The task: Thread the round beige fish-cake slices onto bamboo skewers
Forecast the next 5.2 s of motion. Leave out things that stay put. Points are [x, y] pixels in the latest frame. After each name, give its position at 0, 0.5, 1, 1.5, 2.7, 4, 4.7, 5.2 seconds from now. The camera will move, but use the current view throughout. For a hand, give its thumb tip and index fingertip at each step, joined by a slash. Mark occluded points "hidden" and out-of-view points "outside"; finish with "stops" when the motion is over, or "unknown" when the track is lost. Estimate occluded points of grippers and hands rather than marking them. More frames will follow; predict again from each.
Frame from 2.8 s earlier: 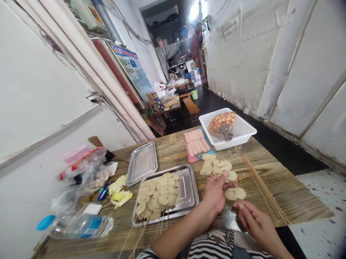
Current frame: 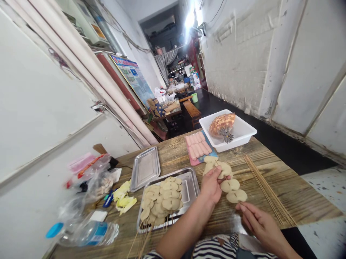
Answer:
bamboo skewer with fish-cake slices: [232, 189] [237, 187] [237, 188] [234, 190] [234, 191] [255, 182] [256, 187] [237, 197]
round beige fish-cake slice: [237, 196] [241, 194] [241, 195] [239, 197] [238, 198] [261, 193] [263, 199] [246, 208]
round beige fish-cake slice: [230, 186] [235, 183] [235, 183] [232, 186] [232, 187] [255, 182] [256, 187] [237, 197]
round beige fish-cake slice: [224, 170] [231, 171] [229, 172] [227, 173] [225, 175] [249, 170] [250, 176] [229, 186]
round beige fish-cake slice: hidden hidden hidden hidden hidden hidden [228, 169] [216, 169]
left hand: [222, 167]/[223, 167] [229, 170]/[232, 170] [230, 180]/[232, 178] [230, 173]/[232, 172] [231, 176]/[231, 174] [218, 172]/[218, 169] [227, 172]/[229, 170] [216, 171]/[212, 167]
right hand: [240, 208]/[234, 209] [244, 206]/[237, 204] [246, 206]/[239, 207] [243, 209]/[235, 209] [242, 210]/[235, 208] [264, 206]/[257, 203] [267, 212]/[259, 209] [253, 220]/[246, 222]

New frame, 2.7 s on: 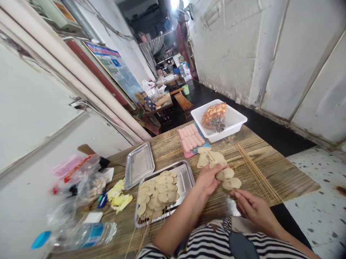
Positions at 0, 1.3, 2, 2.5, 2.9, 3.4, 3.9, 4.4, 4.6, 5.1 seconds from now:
bamboo skewer with fish-cake slices: [227, 178] [246, 168] [247, 172] [230, 183] [231, 184] [231, 184] stops
round beige fish-cake slice: [231, 184] [252, 178] [253, 183] [238, 192] stops
round beige fish-cake slice: [225, 174] [246, 168] [247, 172] [230, 183] [231, 184] [231, 184] stops
round beige fish-cake slice: [218, 164] [241, 157] [241, 162] [222, 174] [223, 174] [224, 174] stops
round beige fish-cake slice: hidden hidden [221, 158] [209, 159] [208, 157] [209, 156] [210, 157] [211, 157] [212, 157] [215, 158]
left hand: [223, 164]/[223, 163] [211, 162]/[211, 159] [220, 161]/[222, 159] [209, 161]/[205, 158] [206, 157]/[204, 155] [207, 157]/[204, 155] [209, 156]/[205, 155] [210, 157]/[207, 155] [210, 157]/[208, 156] [213, 158]/[210, 156]
right hand: [235, 195]/[228, 194] [254, 189]/[248, 187] [257, 193]/[250, 192] [245, 203]/[239, 205] [245, 204]/[238, 205] [245, 205]/[239, 205] [245, 203]/[238, 203] [245, 203]/[239, 202] stops

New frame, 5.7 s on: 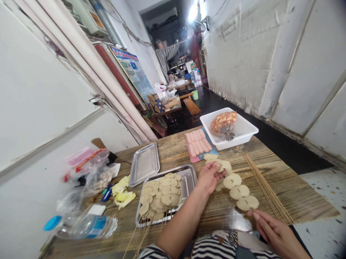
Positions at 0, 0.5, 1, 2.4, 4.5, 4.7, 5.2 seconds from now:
bamboo skewer with fish-cake slices: [240, 192] [239, 190] [239, 190] [187, 184] [177, 189] stops
bamboo skewer: hidden hidden hidden hidden hidden [264, 183] [251, 179]
round beige fish-cake slice: [248, 204] [248, 202] [247, 201] [192, 192] [179, 198] stops
round beige fish-cake slice: [240, 192] [239, 190] [239, 190] [188, 184] [179, 190] stops
round beige fish-cake slice: [232, 181] [233, 179] [232, 179] [184, 176] [178, 183] stops
round beige fish-cake slice: [224, 166] [226, 166] [225, 166] [182, 169] [177, 176] stops
round beige fish-cake slice: hidden hidden hidden hidden [232, 166] [233, 166] [221, 164]
left hand: [220, 164]/[218, 164] [224, 165]/[221, 165] [223, 163]/[225, 163] [181, 170]/[181, 169] [232, 170]/[235, 162] [231, 168]/[233, 162] [221, 163]/[219, 159]
right hand: [253, 215]/[246, 213] [253, 214]/[246, 212] [252, 213]/[244, 212] [194, 204]/[201, 213] [268, 186]/[270, 194] [268, 186]/[270, 194] [261, 186]/[259, 186]

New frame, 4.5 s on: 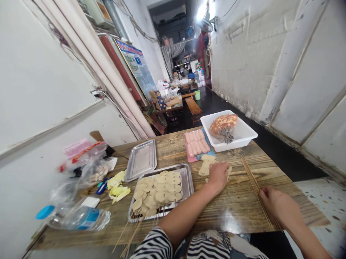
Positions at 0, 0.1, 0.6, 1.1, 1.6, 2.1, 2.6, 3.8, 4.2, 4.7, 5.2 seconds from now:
bamboo skewer: hidden [259, 188] [246, 182] [241, 187] [236, 193] [236, 193] [233, 190] [232, 187] stops
round beige fish-cake slice: [229, 169] [229, 169] [218, 166] [214, 162] [212, 159] [215, 160] [214, 160] [216, 159] [219, 159] stops
left hand: [228, 172]/[231, 165] [227, 170]/[230, 164] [218, 164]/[216, 160] [213, 162]/[212, 160] [211, 159]/[210, 158] [215, 161]/[213, 159] [215, 161]/[213, 158] [217, 161]/[216, 158] [219, 161]/[219, 159] [218, 159]/[219, 161] [220, 160]/[220, 158]
right hand: [262, 191]/[264, 199] [262, 191]/[264, 199] [255, 191]/[253, 190] unknown

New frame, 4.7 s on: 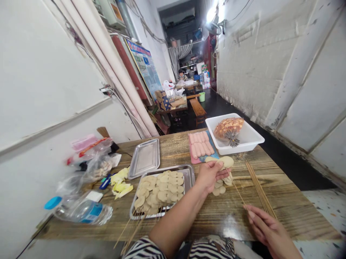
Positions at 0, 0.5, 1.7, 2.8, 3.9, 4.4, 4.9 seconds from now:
bamboo skewer: [238, 191] [239, 191] [243, 192] [244, 192] [239, 192] [241, 191] [250, 186]
round beige fish-cake slice: [225, 163] [226, 162] [230, 164] [234, 166] [235, 169] [240, 174] [255, 190]
left hand: [224, 163]/[225, 164] [226, 163]/[226, 161] [228, 163]/[230, 163] [232, 165]/[234, 164] [232, 164]/[234, 167] [240, 170]/[240, 172] [250, 182]/[252, 185]
right hand: [250, 212]/[244, 206] [252, 213]/[245, 205] [256, 216]/[249, 204] [255, 220]/[247, 202] [247, 210]/[238, 204] [247, 205]/[240, 202] [254, 200]/[248, 200]

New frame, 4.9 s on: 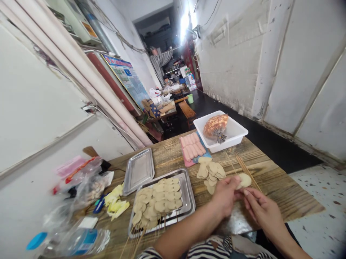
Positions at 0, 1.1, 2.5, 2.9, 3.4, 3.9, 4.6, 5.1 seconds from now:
bamboo skewer: [238, 178] [237, 183] [231, 187] [231, 185] [231, 185] stops
round beige fish-cake slice: [243, 181] [243, 190] [237, 194] [237, 193] [238, 192] stops
left hand: [237, 174]/[240, 177] [214, 168]/[216, 168] [217, 165]/[214, 160] [219, 165]/[214, 159] [220, 167]/[217, 162] [217, 163]/[217, 163] stops
right hand: [243, 191]/[239, 192] [247, 200]/[242, 199] [242, 204]/[235, 203] [242, 203]/[236, 203] [242, 201]/[236, 199] [244, 203]/[236, 199] [246, 205]/[237, 200] [246, 201]/[239, 199]

